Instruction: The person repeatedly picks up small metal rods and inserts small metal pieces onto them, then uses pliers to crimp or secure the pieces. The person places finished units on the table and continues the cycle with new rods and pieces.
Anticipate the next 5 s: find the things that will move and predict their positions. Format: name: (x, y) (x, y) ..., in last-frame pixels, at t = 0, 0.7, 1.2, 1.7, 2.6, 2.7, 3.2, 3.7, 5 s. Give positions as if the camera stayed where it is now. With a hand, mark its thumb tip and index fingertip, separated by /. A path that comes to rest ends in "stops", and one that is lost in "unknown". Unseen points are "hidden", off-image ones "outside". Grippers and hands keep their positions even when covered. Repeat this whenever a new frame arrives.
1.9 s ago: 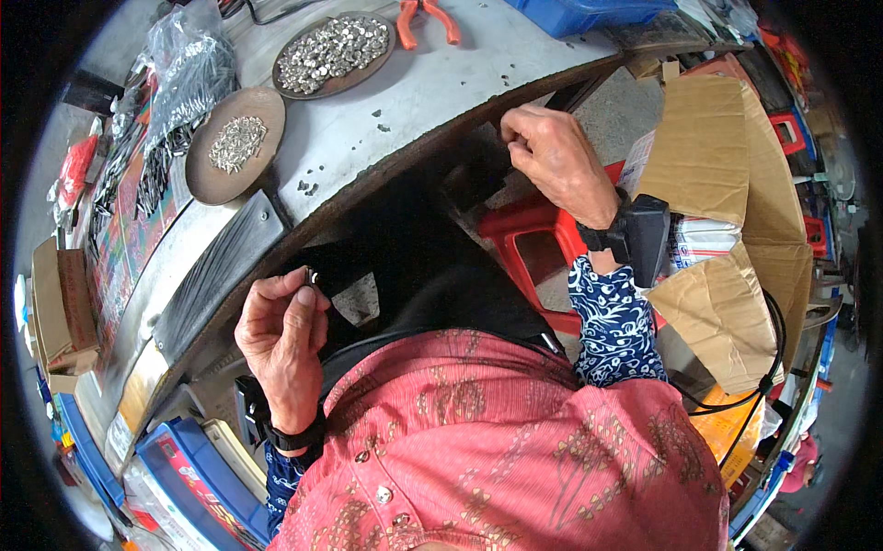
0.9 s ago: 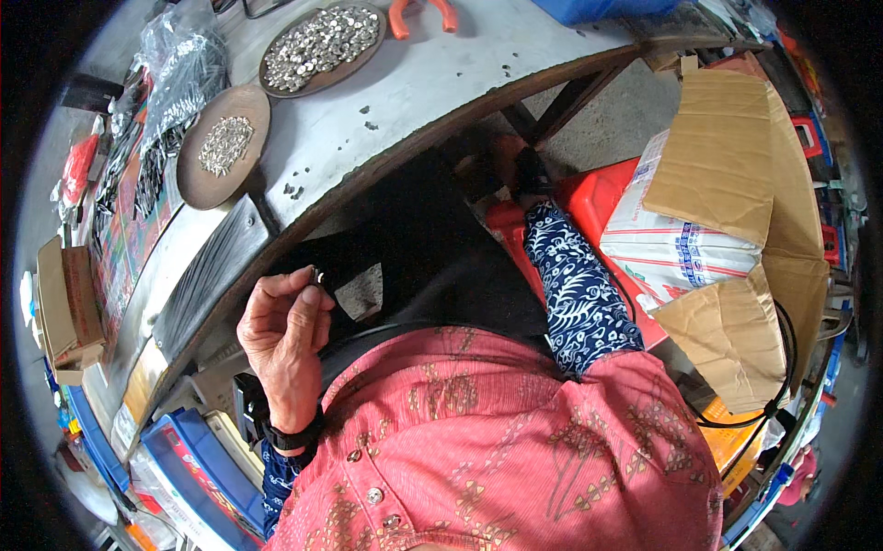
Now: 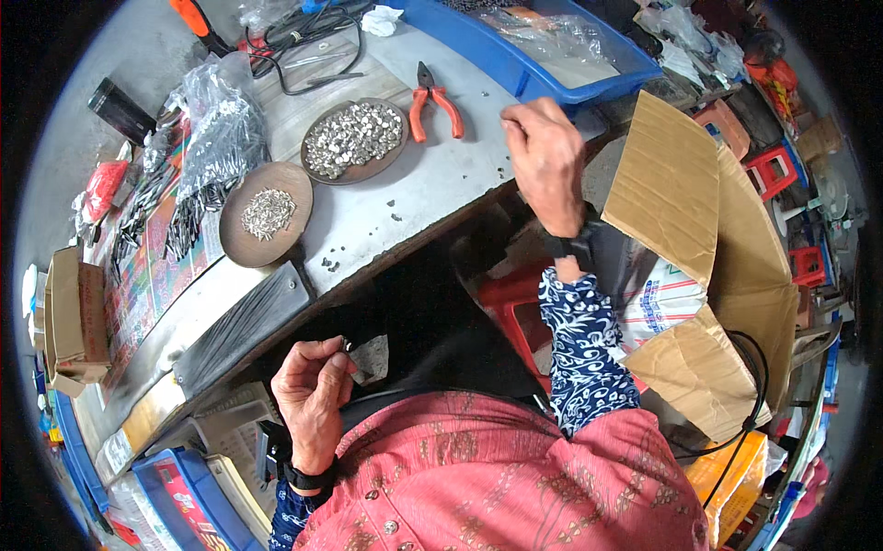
dark metal rod: (345, 346) (348, 348) (342, 349) (341, 350) (349, 345) (347, 345) (328, 347) (303, 353) (240, 373)
left hand: (340, 354)/(339, 344) (341, 357)/(341, 346) (335, 358)/(335, 347) (335, 358)/(333, 346) (341, 355)/(338, 344) (340, 356)/(338, 344) (323, 357)/(323, 343) (300, 365)/(298, 349) (242, 384)/(240, 375)
right hand: (508, 122)/(507, 114) (486, 96)/(489, 96) (491, 150)/(495, 142) (475, 255)/(477, 243) (487, 238)/(487, 226) (489, 237)/(489, 227) (443, 288)/(445, 278) (344, 341)/(344, 329) (227, 198)/(232, 187)

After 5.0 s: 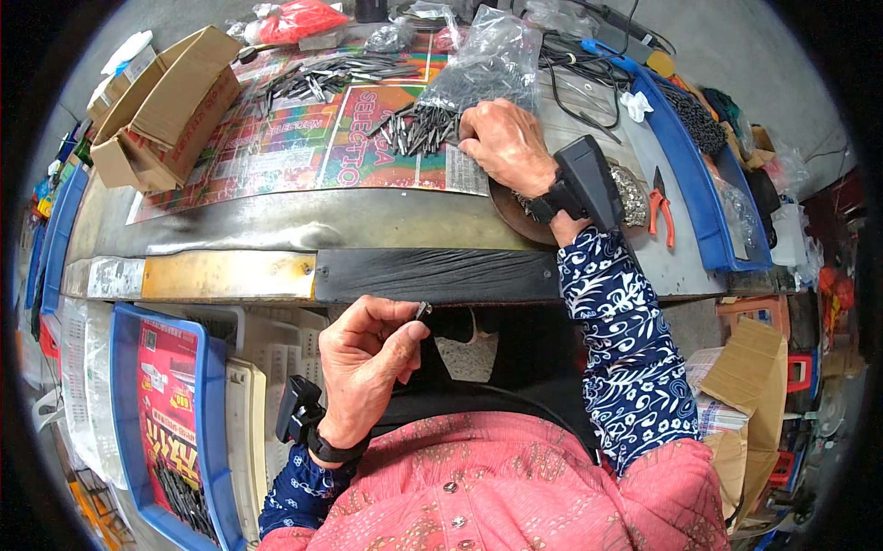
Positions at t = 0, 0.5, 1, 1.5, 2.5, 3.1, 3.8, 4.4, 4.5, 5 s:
red-handled pliers: (660, 204) (660, 204) (660, 204) (660, 204) (660, 204) (660, 204) (660, 204) (653, 197) (651, 196) (688, 212)
dark metal rod: (421, 311) (417, 311) (421, 301) (472, 319) (496, 334) (492, 334) (489, 303) (471, 254) (471, 250) (484, 245)
small flat metal piece: hidden hidden (466, 257) (506, 304) (514, 319) (507, 322) (502, 279) (479, 233) (480, 227) (492, 225)
left hand: (418, 324)/(415, 312) (410, 324)/(409, 312) (414, 315)/(413, 302) (463, 329)/(464, 321) (489, 347)/(483, 338) (483, 345)/(483, 341) (491, 317)/(480, 305) (469, 268)/(464, 256) (470, 264)/(466, 252) (480, 257)/(478, 243)
right hand: (464, 140)/(471, 134) (467, 146)/(472, 139) (477, 267)/(472, 238) (514, 315)/(510, 295) (527, 303)/(520, 293) (519, 305)/(516, 306) (644, 244)/(650, 237) (643, 216)/(660, 205) (642, 216)/(659, 202) (673, 222)/(692, 217)

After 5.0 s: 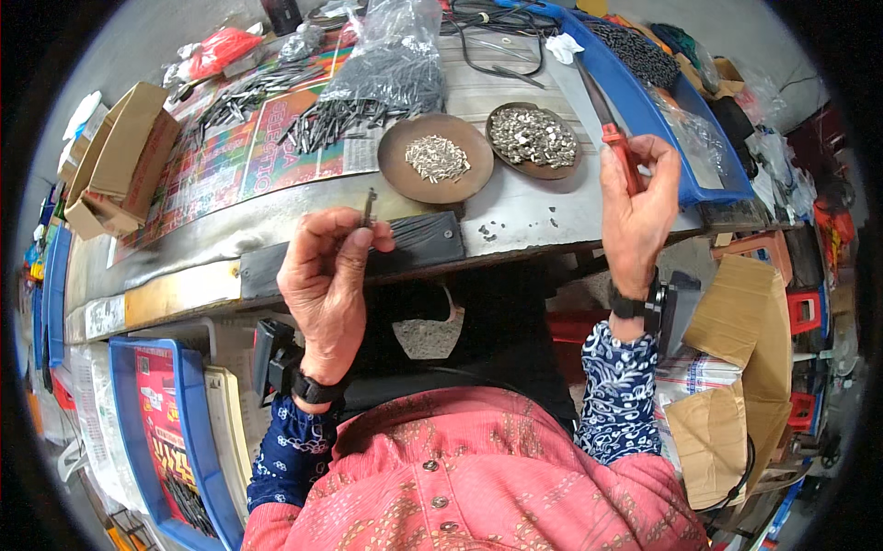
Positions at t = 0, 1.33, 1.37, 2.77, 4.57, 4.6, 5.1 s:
red-handled pliers: (614, 138) (455, 191) (470, 187) (613, 166) stops
dark metal rod: (367, 219) (379, 227) (378, 227) (415, 223) (393, 268) (396, 269) (413, 270)
small flat metal piece: (371, 198) (390, 211) (390, 212) (428, 216) (404, 239) (407, 240) (421, 249)
left hand: (366, 232)/(360, 219) (379, 237)/(374, 228) (378, 236)/(373, 226) (385, 251)/(396, 238) (388, 284)/(393, 268) (390, 285)/(396, 268) (402, 300)/(406, 283)
right hand: (598, 152)/(624, 144) (468, 212)/(468, 200) (474, 211)/(476, 199) (596, 181)/(613, 184) (496, 232)/(512, 223) (464, 257)/(484, 243) (404, 281)/(427, 284)

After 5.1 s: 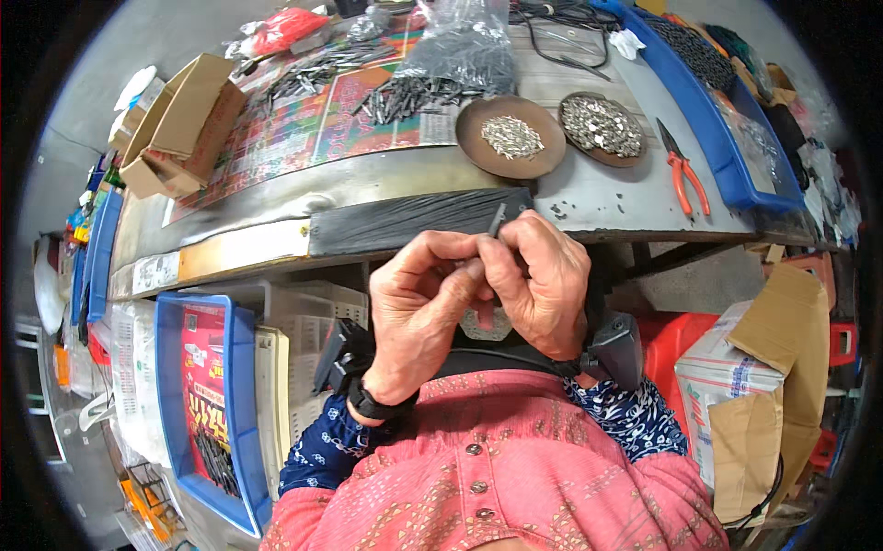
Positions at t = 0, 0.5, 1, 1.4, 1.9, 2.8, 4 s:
dark metal rod: (490, 236) (471, 231) (262, 181) (255, 185) hidden hidden hidden
small flat metal piece: (498, 216) (481, 211) (267, 165) (264, 169) hidden hidden hidden
pile of dark metal rods: (320, 69) (320, 69) (320, 69) (320, 69) (320, 69) (366, 56) (357, 70)
left hand: (476, 264)/(481, 248) (462, 255)/(464, 235) (262, 197)/(258, 187) (244, 173)/(242, 170) (291, 88)/(268, 82) (343, 79)/(332, 71) (314, 115)/(300, 116)
right hand: (480, 246)/(502, 251) (467, 238)/(491, 244) (494, 211)/(520, 214) (495, 204)/(518, 211) (493, 219)/(518, 224) (487, 232)/(515, 229) (505, 208)/(526, 212)

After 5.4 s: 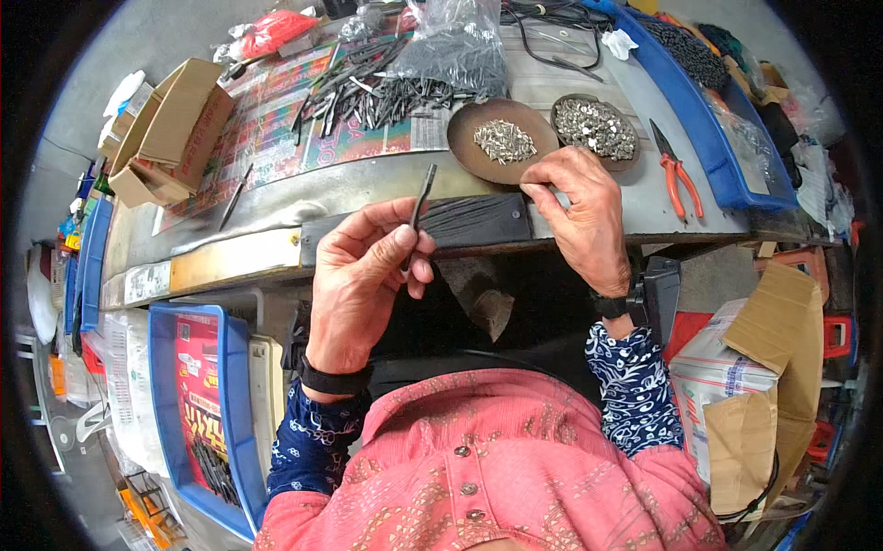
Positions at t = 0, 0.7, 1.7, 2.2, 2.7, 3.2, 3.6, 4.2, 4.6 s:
dark metal rod: (421, 204) (470, 266) (471, 256) (479, 264) (459, 244) (412, 254) (389, 250) (422, 266) (448, 277)
small flat metal piece: hidden hidden hidden hidden hidden hidden hidden (443, 259) (462, 266)
left hand: (405, 228)/(416, 203) (449, 281)/(469, 255) (465, 291)/(468, 256) (474, 287)/(476, 256) (451, 250)/(451, 251) (402, 253)/(405, 260) (382, 252)/(387, 258) (409, 268)/(424, 272) (437, 279)/(449, 285)
right hand: (532, 186)/(532, 178) (494, 222)/(495, 213) (488, 227)/(488, 222) (489, 240)/(485, 233) (475, 227)/(474, 224) (431, 114)/(434, 107) (427, 118)/(433, 111) (468, 252)/(454, 241) (481, 260)/(470, 249)

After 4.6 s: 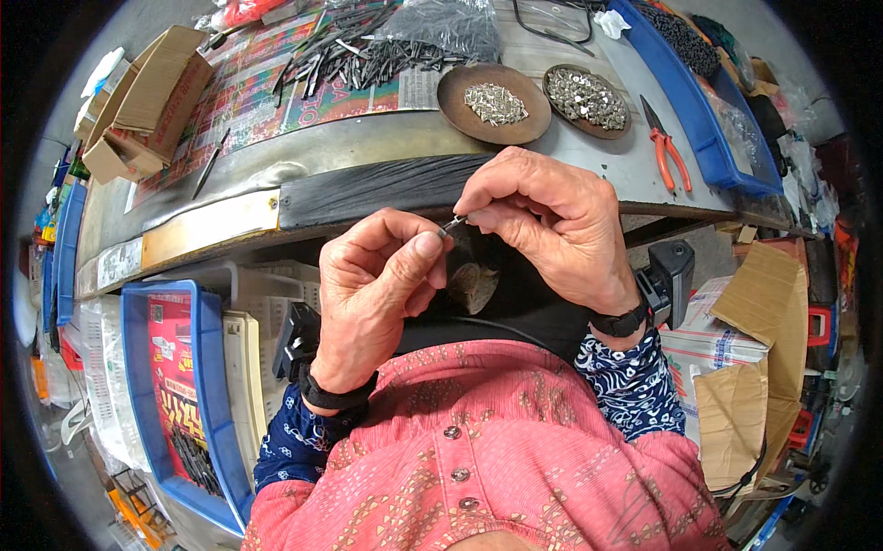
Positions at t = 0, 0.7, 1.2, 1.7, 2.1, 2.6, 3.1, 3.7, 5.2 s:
red-handled pliers: (660, 141) (660, 141) (660, 141) (660, 141) (660, 141) (655, 139) (614, 99) (486, 125) (658, 138)
dark metal rod: (441, 233) (462, 258) (471, 243) (478, 247) (445, 202) (408, 141) (427, 143) (433, 146) (466, 179)
small flat metal piece: (457, 220) (473, 227) (483, 231) (482, 236) (458, 178) (411, 124) (434, 128) (442, 131) (478, 161)
left hand: (430, 234)/(441, 242) (458, 257)/(458, 267) (468, 247)/(466, 255) (474, 247)/(470, 261) (438, 203)/(443, 207) (405, 150)/(410, 143) (422, 152)/(426, 149) (429, 152)/(431, 151) (457, 181)/(465, 185)
right hand: (477, 215)/(467, 201) (488, 251)/(479, 239) (478, 215)/(498, 217) (472, 211)/(489, 221) (609, 149)/(615, 156) (648, 151)/(673, 134) (626, 125)/(644, 108) (504, 141)/(512, 121) (648, 143)/(666, 143)

